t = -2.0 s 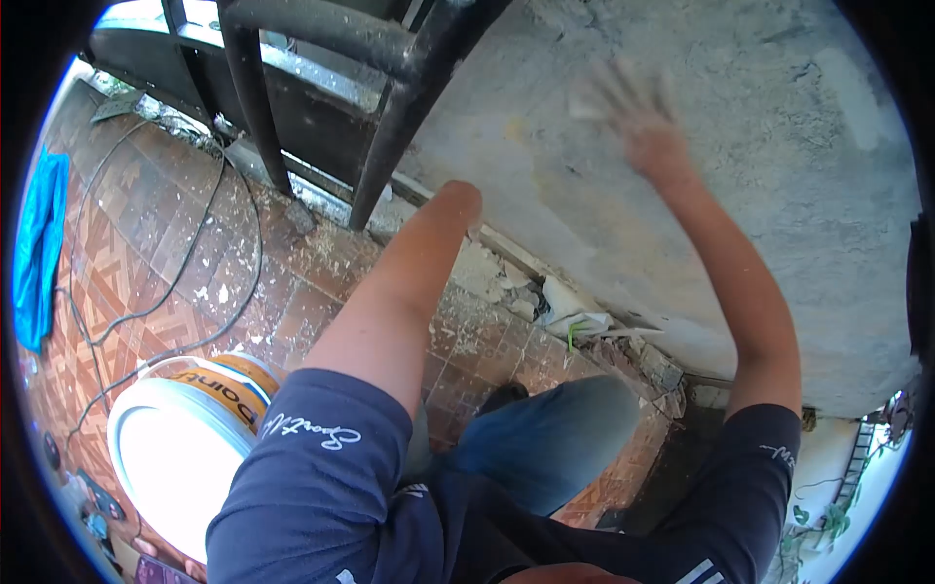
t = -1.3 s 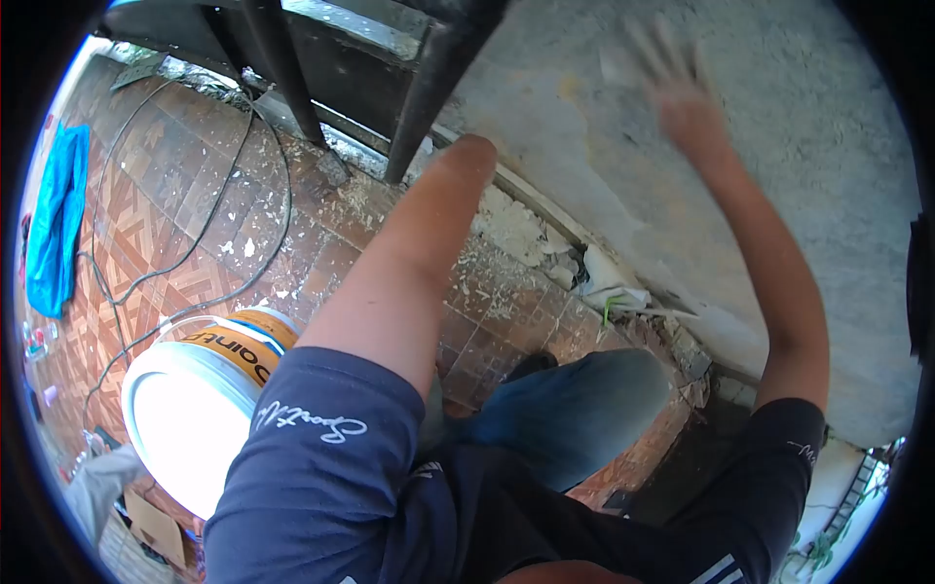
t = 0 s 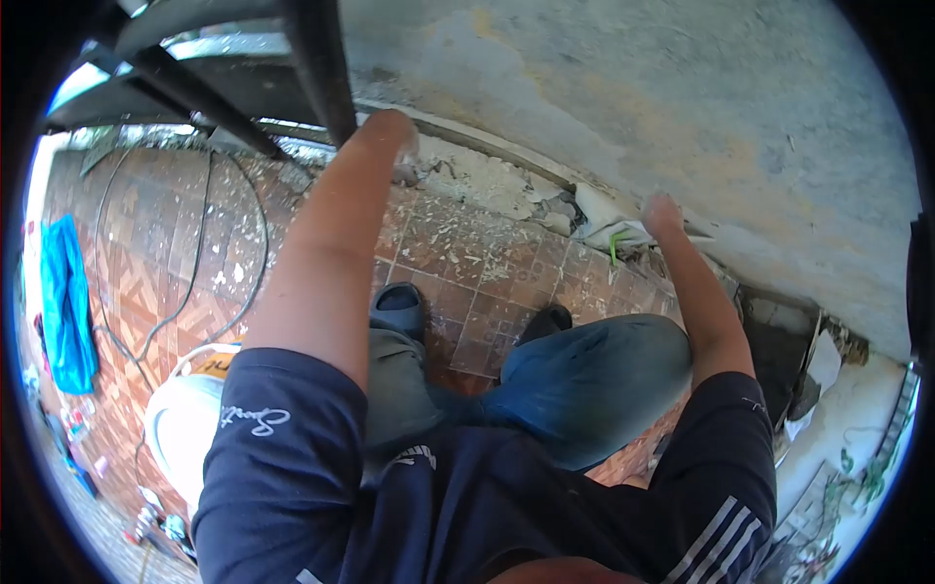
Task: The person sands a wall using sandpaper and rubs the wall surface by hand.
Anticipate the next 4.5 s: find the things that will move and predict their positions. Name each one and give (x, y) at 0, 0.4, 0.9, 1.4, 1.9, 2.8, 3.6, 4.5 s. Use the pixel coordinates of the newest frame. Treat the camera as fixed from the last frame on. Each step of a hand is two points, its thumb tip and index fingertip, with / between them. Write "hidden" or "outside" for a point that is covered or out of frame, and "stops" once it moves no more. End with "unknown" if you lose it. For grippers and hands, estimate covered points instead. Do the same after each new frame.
small folded piece of sandpaper: hidden (669, 212) (633, 199) (592, 185) (563, 152) (435, 39) (620, 128) (646, 166)
left hand: (421, 164)/(406, 161) (490, 157)/(468, 155) (411, 153)/(391, 156) (474, 151)/(451, 148) (436, 159)/(419, 160) (438, 160)/(416, 155) (427, 157)/(407, 158) (462, 154)/(441, 156)
right hand: (648, 208)/(650, 197) (669, 214)/(671, 218) (610, 161)/(611, 164) (587, 187)/(589, 178) (623, 184)/(627, 181) (451, 90)/(447, 52) (590, 112)/(590, 111) (645, 167)/(641, 157)

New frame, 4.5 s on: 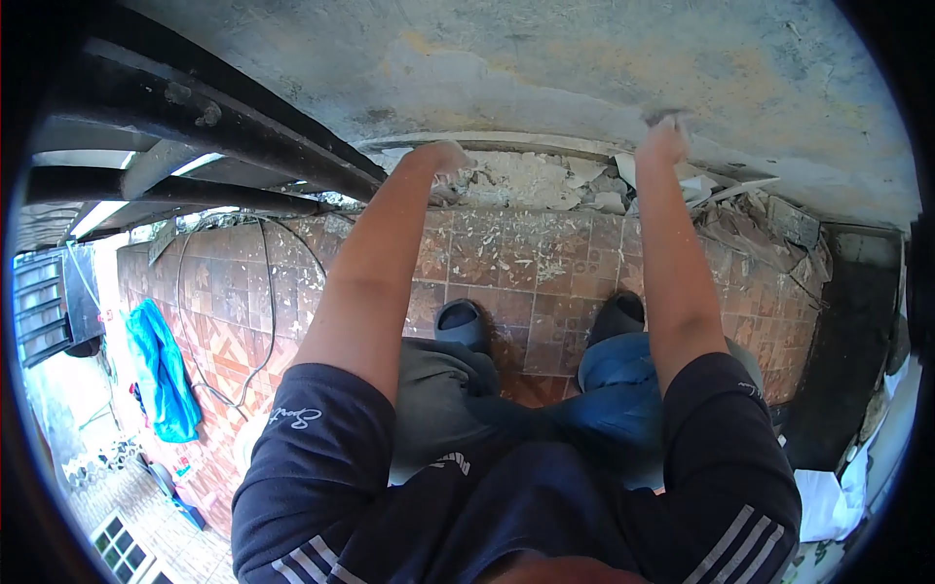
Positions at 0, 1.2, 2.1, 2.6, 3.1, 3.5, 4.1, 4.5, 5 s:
small folded piece of sandpaper: (666, 117) (490, 43) (490, 138) (492, 127) (314, 79) (305, 34) (361, 44) (439, 62) (552, 85)
left hand: (475, 165)/(460, 171) (457, 185)/(444, 192) (502, 121)/(482, 115) (507, 152)/(483, 153) (346, 75)/(342, 73) (330, 19)/(304, 14) (388, 46)/(362, 34) (476, 65)/(468, 62) (550, 110)/(558, 81)
right hand: (666, 119)/(657, 108) (460, 52)/(458, 55) (520, 149)/(520, 147) (506, 143)/(500, 138) (572, 164)/(572, 158) (557, 169)/(557, 165) (571, 173)/(571, 166) (572, 177)/(568, 172) (579, 183)/(578, 178)

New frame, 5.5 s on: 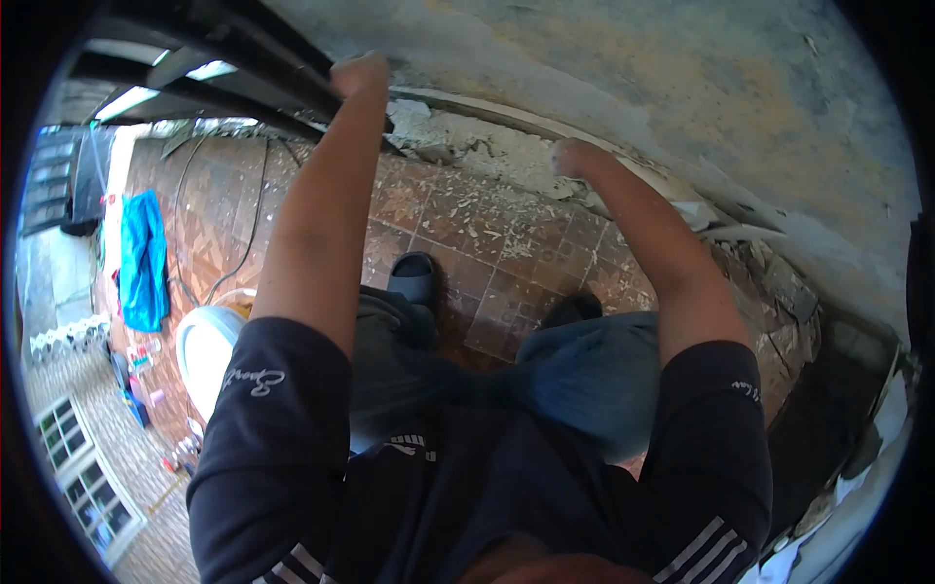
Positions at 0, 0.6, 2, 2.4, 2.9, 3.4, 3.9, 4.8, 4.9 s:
small folded piece of sandpaper: (348, 61) outside outside outside outside outside outside outside outside
left hand: (373, 66)/(368, 62) (376, 7)/(366, 8) outside outside outside/(362, 1) outside (475, 60)/(476, 34) outside outside
right hand: (558, 167)/(563, 165) (566, 176)/(564, 171) (546, 235)/(557, 221) (534, 216)/(544, 202) (553, 223)/(559, 211) (549, 219)/(555, 210) (516, 200)/(528, 194) (538, 192)/(549, 187) (540, 190)/(551, 187)

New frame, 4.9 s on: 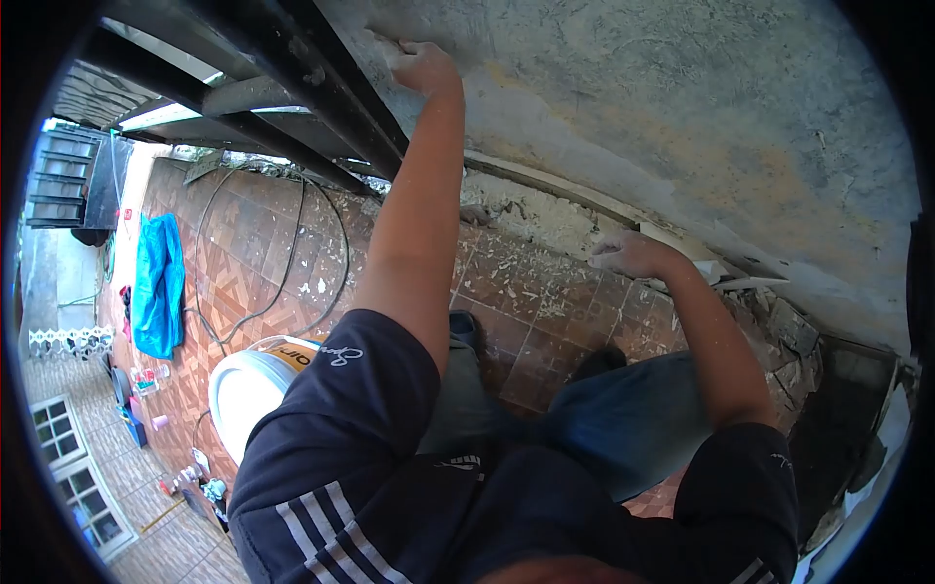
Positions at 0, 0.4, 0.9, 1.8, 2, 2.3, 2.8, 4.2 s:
small folded piece of sandpaper: (384, 45) (377, 36) (362, 22) (580, 156) (609, 182) (609, 194) (617, 199) hidden
left hand: (403, 45)/(380, 34) (397, 36)/(383, 21) (382, 16)/(377, 3) (595, 192)/(597, 174) (605, 191)/(603, 183) (609, 197)/(612, 189) (604, 186)/(604, 185) (726, 148)/(725, 71)
right hand: (593, 264)/(597, 259) (586, 264)/(588, 258) (586, 260)/(587, 258) (607, 237)/(608, 230) (631, 217)/(633, 212) (621, 207)/(616, 200) (626, 194)/(621, 188) (624, 203)/(617, 191)

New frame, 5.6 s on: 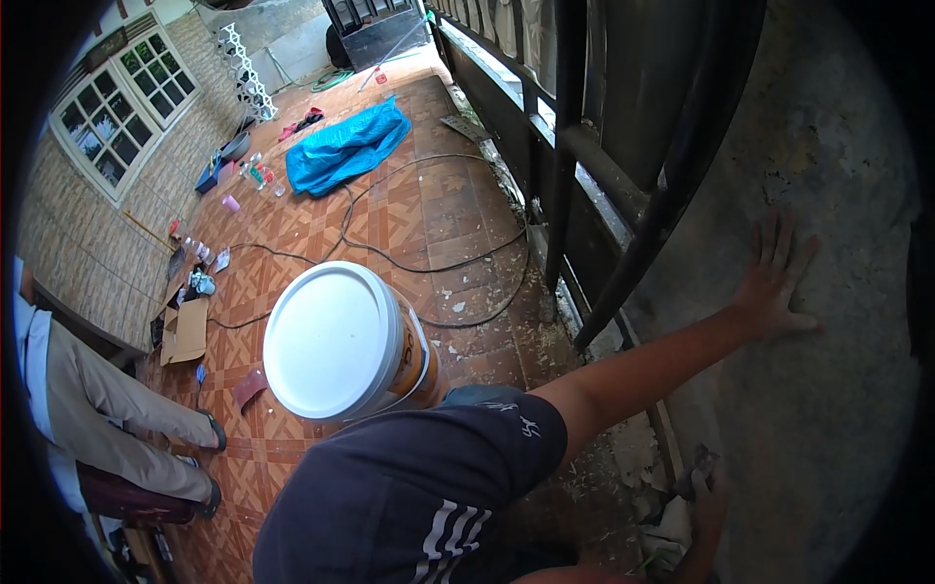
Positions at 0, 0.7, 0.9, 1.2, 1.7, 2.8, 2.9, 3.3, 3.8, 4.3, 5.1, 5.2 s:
small folded piece of sandpaper: (701, 467) (702, 467) (702, 465) (702, 467) (696, 482) (707, 501) (706, 503) (701, 508) (708, 506) (703, 495) (695, 475) (694, 474)
left hand: (806, 330)/(808, 230) (808, 285)/(768, 188) unknown
right hand: (698, 474)/(698, 470) (699, 473)/(696, 470) (698, 474)/(696, 472) (697, 474)/(695, 474) (697, 482)/(696, 483) (709, 504)/(706, 501) (707, 504)/(705, 503) (700, 511)/(699, 511) (707, 509)/(706, 508) (704, 497)/(702, 496) (695, 476)/(694, 479) (695, 475)/(694, 478)

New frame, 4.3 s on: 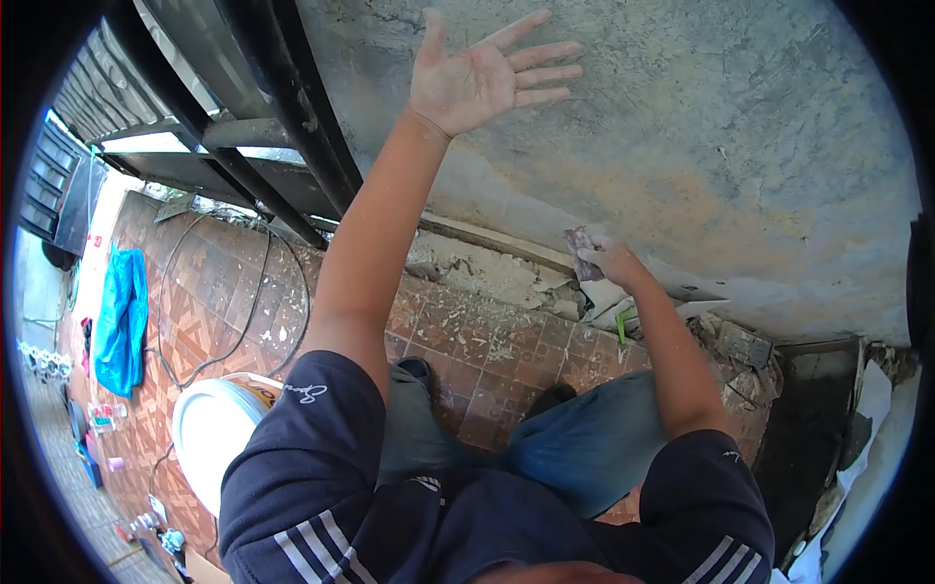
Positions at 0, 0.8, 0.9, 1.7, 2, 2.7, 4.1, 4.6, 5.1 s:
small folded piece of sandpaper: (583, 253) (559, 248) (557, 248) (555, 247) (585, 155) (567, 204) (609, 74) (608, 203) (616, 154)
left hand: outside/(554, 21) (614, 94)/(616, 49) (617, 100)/(620, 70) (599, 70)/(549, 84) (522, 21)/(504, 34) (496, 11)/(480, 6) (469, 22)/(458, 8) (475, 49)/(472, 38) (504, 174)/(500, 171)
right hand: (584, 253)/(584, 254) (558, 248)/(563, 251) (557, 248)/(562, 250) (553, 245)/(558, 247) (594, 177)/(591, 163) (588, 213)/(577, 188) (622, 84)/(617, 58) (619, 229)/(604, 204) (636, 170)/(631, 152)

